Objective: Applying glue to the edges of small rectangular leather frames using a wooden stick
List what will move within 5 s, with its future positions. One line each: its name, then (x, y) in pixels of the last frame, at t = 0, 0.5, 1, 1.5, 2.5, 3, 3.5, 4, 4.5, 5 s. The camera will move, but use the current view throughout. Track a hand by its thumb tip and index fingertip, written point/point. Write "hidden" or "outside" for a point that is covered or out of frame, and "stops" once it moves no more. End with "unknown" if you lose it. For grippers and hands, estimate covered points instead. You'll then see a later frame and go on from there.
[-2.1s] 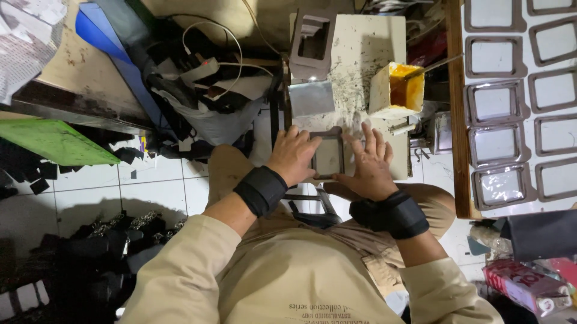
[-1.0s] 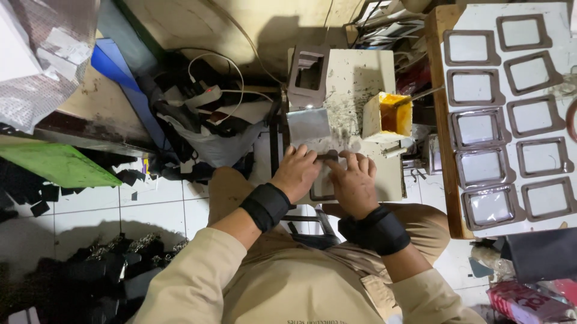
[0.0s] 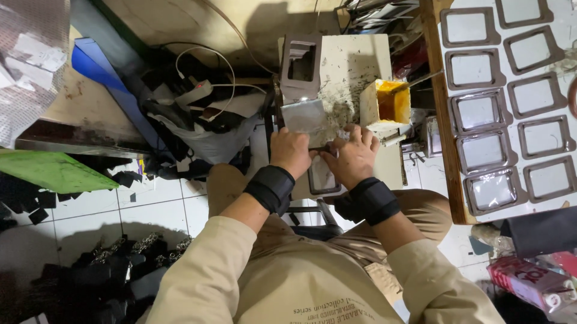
brown leather frame with clear window: (324, 171) (322, 171) (319, 170) (318, 166) (328, 179) (424, 131) (476, 82) stops
left hand: (313, 153)/(303, 149) (304, 157)/(297, 158) (305, 178)/(296, 172) (309, 187)/(297, 177) (317, 176)/(310, 157) (334, 163)/(333, 129) (310, 161)/(310, 144) (304, 151)/(302, 137) (301, 140)/(285, 155) (292, 132)/(297, 131)
right hand: (324, 157)/(337, 154) (336, 156)/(342, 152) (337, 179)/(343, 172) (320, 189)/(333, 177) (335, 185)/(342, 154) (446, 137)/(448, 132) (505, 73)/(510, 64) (502, 70)/(504, 78) (374, 148)/(367, 141) (346, 163)/(346, 156)

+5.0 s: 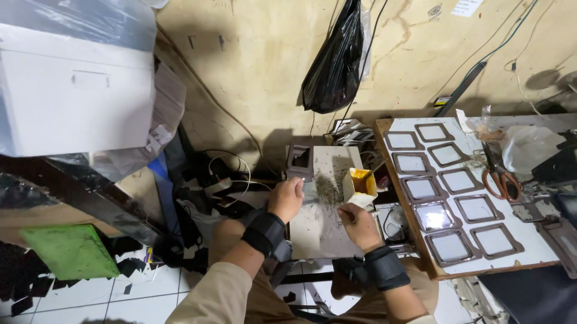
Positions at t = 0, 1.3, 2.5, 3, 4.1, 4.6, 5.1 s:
brown leather frame: (300, 158) (300, 158) (305, 151) (307, 145) (324, 218) stops
small wooden glue stick: hidden hidden hidden hidden (377, 193) (379, 181) (375, 174)
left hand: (300, 184)/(303, 186) (308, 176)/(305, 170) (305, 168)/(303, 164) (312, 160)/(311, 153) (305, 201)/(310, 193) (304, 190)/(301, 194) (301, 203)/(302, 203)
right hand: (340, 212)/(339, 208) (336, 206)/(337, 204) (369, 212)/(364, 208) (371, 209)/(367, 209) (374, 199)/(372, 191) (380, 178)/(382, 174) (376, 171)/(376, 167)

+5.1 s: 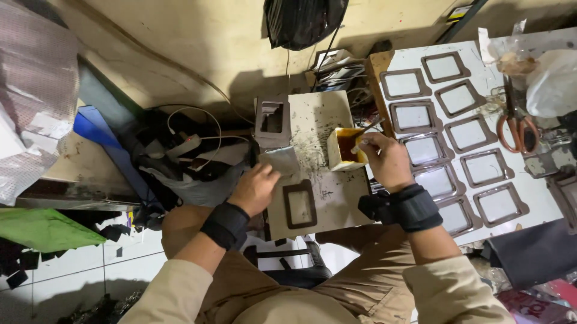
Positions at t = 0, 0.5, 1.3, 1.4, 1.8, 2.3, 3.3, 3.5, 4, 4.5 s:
small wooden glue stick: (357, 148) (348, 144) (356, 145) (357, 147) (309, 186) (291, 191) (296, 193) (295, 198) (296, 215) (295, 221)
left hand: (272, 183)/(273, 183) (286, 197)/(285, 186) (283, 200)/(285, 188) (284, 199)/(285, 187) (285, 199)/(286, 187) (285, 199)/(287, 188) (285, 196)/(282, 196) (288, 198)/(283, 195) (288, 194)/(290, 191) (288, 190)/(290, 185)
right hand: (358, 143)/(359, 138) (352, 145)/(351, 139) (363, 141)/(363, 134) (361, 142)/(362, 135) (316, 181)/(309, 170) (292, 189)/(293, 183) (300, 191)/(299, 186) (299, 197)/(297, 192) (299, 214)/(298, 209) (297, 225)/(294, 222)

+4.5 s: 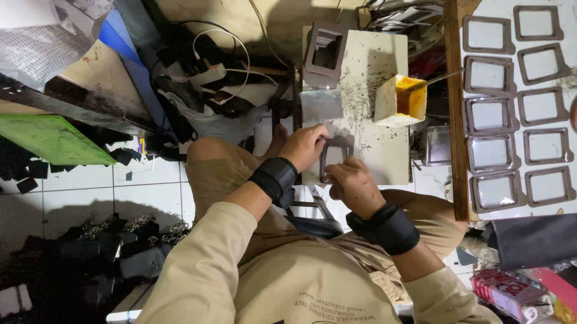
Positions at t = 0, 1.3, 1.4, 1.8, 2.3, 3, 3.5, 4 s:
small wooden glue stick: (328, 175) (317, 152) (316, 153) (315, 165) (316, 173) (402, 110) (408, 96) (405, 103)
left hand: (324, 142)/(327, 137) (307, 147)/(310, 143) (307, 148)/(309, 144) (309, 166)/(309, 150) (313, 182)/(318, 154) (307, 167)/(314, 165) (319, 176)/(308, 154) (309, 162)/(312, 143)
right hand: (330, 179)/(328, 175) (322, 152)/(322, 149) (321, 152)/(320, 149) (322, 163)/(320, 161) (325, 180)/(322, 176) (410, 111)/(415, 103) (414, 96)/(414, 87) (417, 97)/(415, 95)

